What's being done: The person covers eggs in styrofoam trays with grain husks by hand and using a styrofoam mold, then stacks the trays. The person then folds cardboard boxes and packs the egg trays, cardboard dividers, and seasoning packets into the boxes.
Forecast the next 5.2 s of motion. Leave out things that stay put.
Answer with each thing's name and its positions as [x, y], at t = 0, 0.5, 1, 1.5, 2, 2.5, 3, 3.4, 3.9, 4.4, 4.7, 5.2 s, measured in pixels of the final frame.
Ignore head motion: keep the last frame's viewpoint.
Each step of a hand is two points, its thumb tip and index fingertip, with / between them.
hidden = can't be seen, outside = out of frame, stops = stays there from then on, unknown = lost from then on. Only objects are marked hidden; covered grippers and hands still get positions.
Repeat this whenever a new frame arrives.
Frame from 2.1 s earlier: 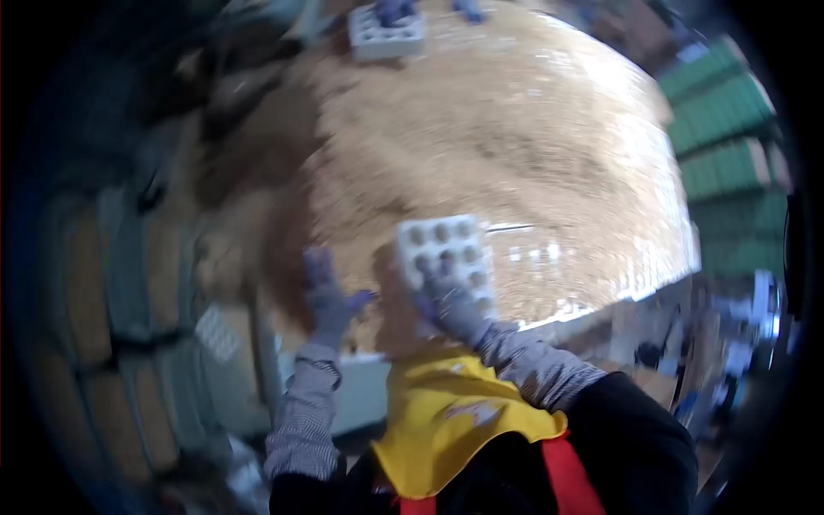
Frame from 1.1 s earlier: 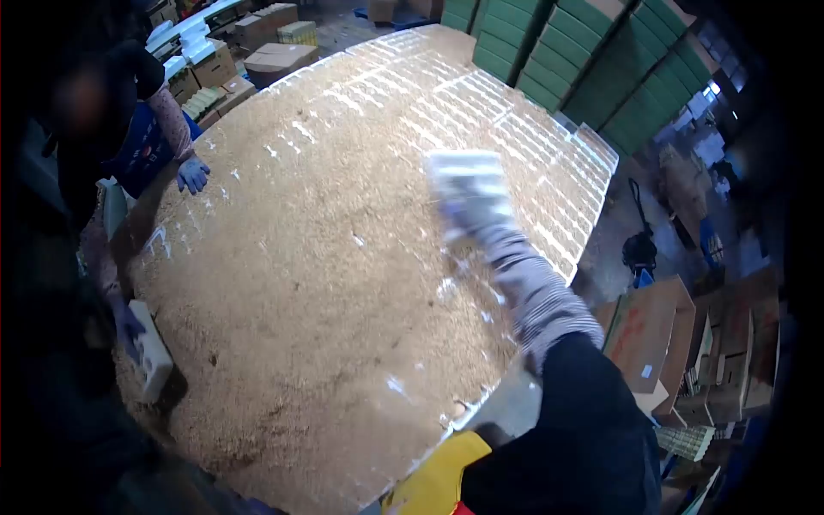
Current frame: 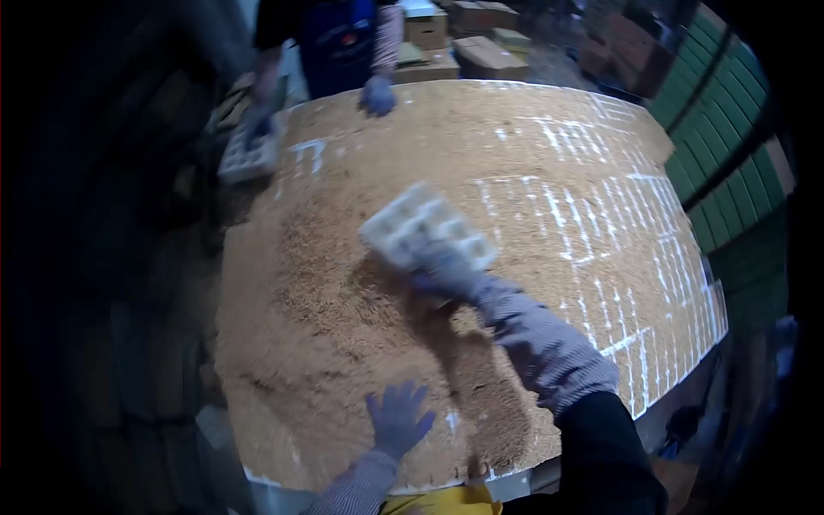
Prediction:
white styrofoam mold with holes: [427, 237] [355, 336] [233, 361] [247, 407] [294, 467] [370, 449] [595, 409] [587, 405] [474, 444] [500, 383] [421, 331] [334, 246]
left hand: [432, 415]/[423, 391] [370, 404]/[369, 383] [191, 358]/[192, 346] [234, 429]/[235, 417] [265, 477]/[242, 456] [236, 412]/[237, 403] [314, 387]/[291, 366] [523, 425]/[525, 401] [393, 432]/[389, 408] [380, 472]/[378, 456] [348, 401]/[349, 383] [200, 304]/[215, 302]
right hand: [423, 269]/[418, 244] [351, 346]/[344, 318] [225, 368]/[226, 350] [245, 421]/[235, 406] [284, 472]/[282, 452] [334, 438]/[340, 420] [568, 411]/[588, 390] [562, 410]/[573, 394] [442, 470]/[447, 451] [474, 396]/[490, 377] [392, 349]/[398, 324] [315, 241]/[324, 221]

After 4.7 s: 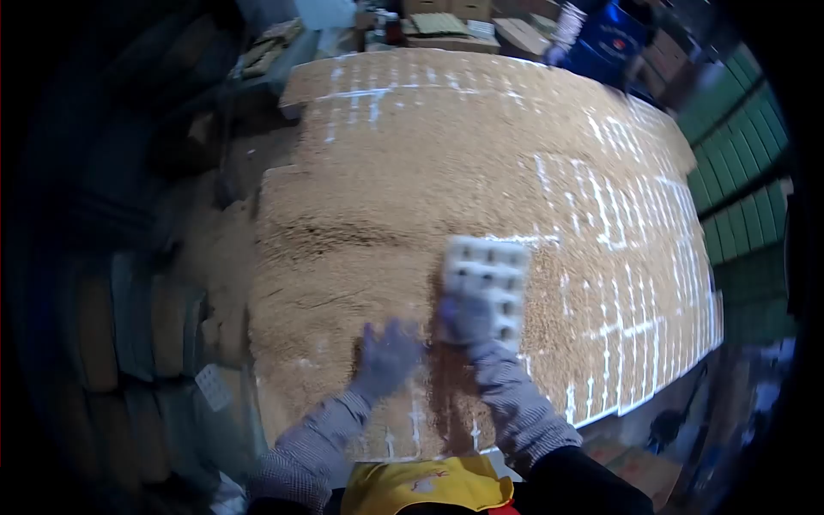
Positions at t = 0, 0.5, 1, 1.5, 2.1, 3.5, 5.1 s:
white styrofoam mold with holes: [485, 290] [409, 193] [393, 216] [283, 223] [327, 346] hidden hidden
husk-filled styrofoam egg tray: hidden hidden hidden hidden hidden [658, 375] [688, 349]
husk-filled styrofoam egg tray: hidden hidden hidden hidden hidden [723, 340] [702, 337]
left hand: [403, 360]/[407, 340] [230, 249]/[245, 248] [226, 319]/[245, 322] [245, 367]/[247, 355] [243, 394]/[263, 389] [640, 427]/[637, 426] [690, 388]/[683, 386]
right hand: [453, 307]/[462, 281] [387, 186]/[398, 167] [353, 230]/[362, 213] [260, 233]/[269, 222] [300, 342]/[310, 321] [685, 402]/[680, 396] [700, 375]/[695, 366]

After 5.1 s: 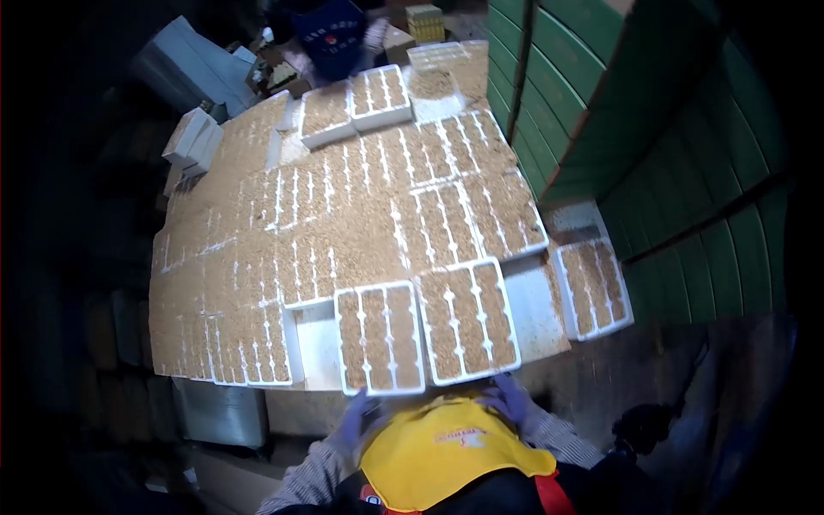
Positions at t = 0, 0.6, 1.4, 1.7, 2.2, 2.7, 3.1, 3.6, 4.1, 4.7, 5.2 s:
husk-filled styrofoam egg tray: [380, 337] [357, 348] [180, 311] [180, 311] [180, 311] [180, 311] [180, 311] [180, 311] [180, 311] hidden hidden
husk-filled styrofoam egg tray: [466, 322] [439, 341] [211, 275] [211, 275] [211, 275] [211, 275] [211, 275] [211, 275] [211, 275] hidden hidden
husk-filled styrofoam egg tray: [306, 264] [306, 264] [306, 264] [306, 264] [307, 266] [299, 252] [359, 243] [363, 291] [254, 288] [180, 274] [180, 274]
husk-filled styrofoam egg tray: [505, 212] [505, 212] [505, 212] [505, 212] [501, 217] [494, 214] [434, 224] [430, 269] [254, 251] [166, 258] [166, 258]
left hand: [363, 393]/[377, 390] [313, 334]/[333, 333] [171, 323]/[181, 320] [260, 318]/[263, 316] [299, 290]/[308, 292] [294, 285]/[301, 284] [329, 282]/[346, 291] [321, 280]/[342, 278] [208, 305]/[222, 294] [175, 270]/[177, 267] [383, 341]/[382, 330]
right hand: [490, 386]/[493, 370] [501, 305]/[491, 307] [260, 275]/[263, 258] [537, 230]/[554, 229] [526, 228]/[532, 232] [527, 234]/[527, 226] [473, 237]/[477, 222] [472, 259]/[461, 259] [318, 232]/[329, 227] [211, 269]/[226, 258] [615, 304]/[621, 301]

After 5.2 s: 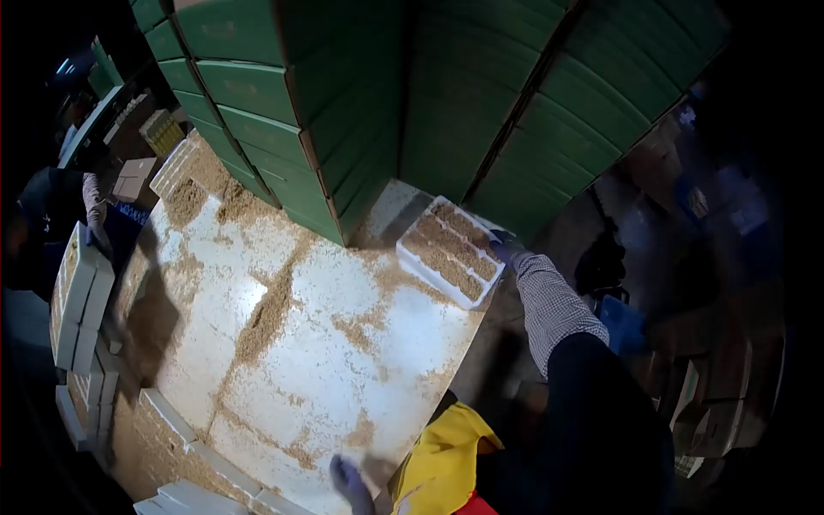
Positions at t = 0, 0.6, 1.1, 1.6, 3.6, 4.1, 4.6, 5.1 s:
husk-filled styrofoam egg tray: [451, 251] [296, 411] outside stops
left hand: [348, 464]/[337, 455] [309, 472]/[303, 472] unknown
right hand: [489, 243]/[491, 234] [333, 422]/[319, 396] unknown

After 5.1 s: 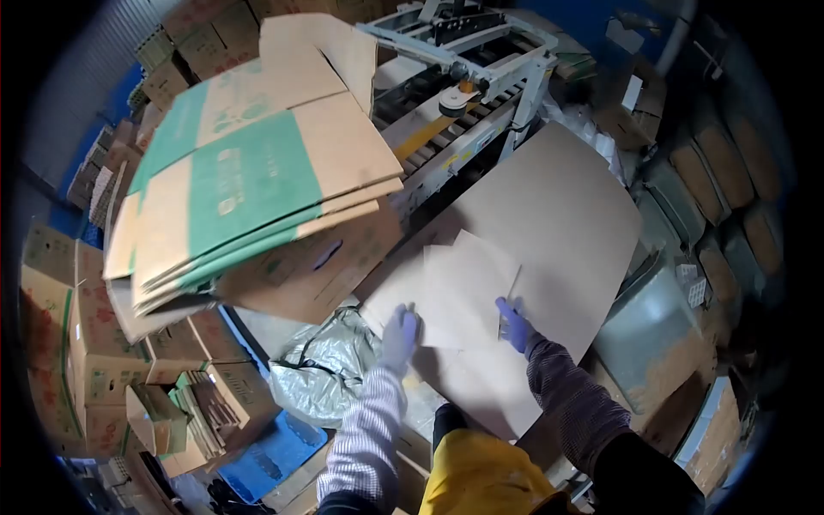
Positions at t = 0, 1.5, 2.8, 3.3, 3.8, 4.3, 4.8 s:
small box of seasoning packets: [157, 418] [157, 418] [157, 418] [157, 418] [157, 418] [152, 422] [165, 463]
stack of flattened green-brown boxes: [200, 431] [200, 431] [200, 431] [200, 431] [200, 431] [191, 444] [193, 482]
green-brown cardboard box: hidden hidden hidden [170, 450] [170, 450] [166, 455] [178, 491]

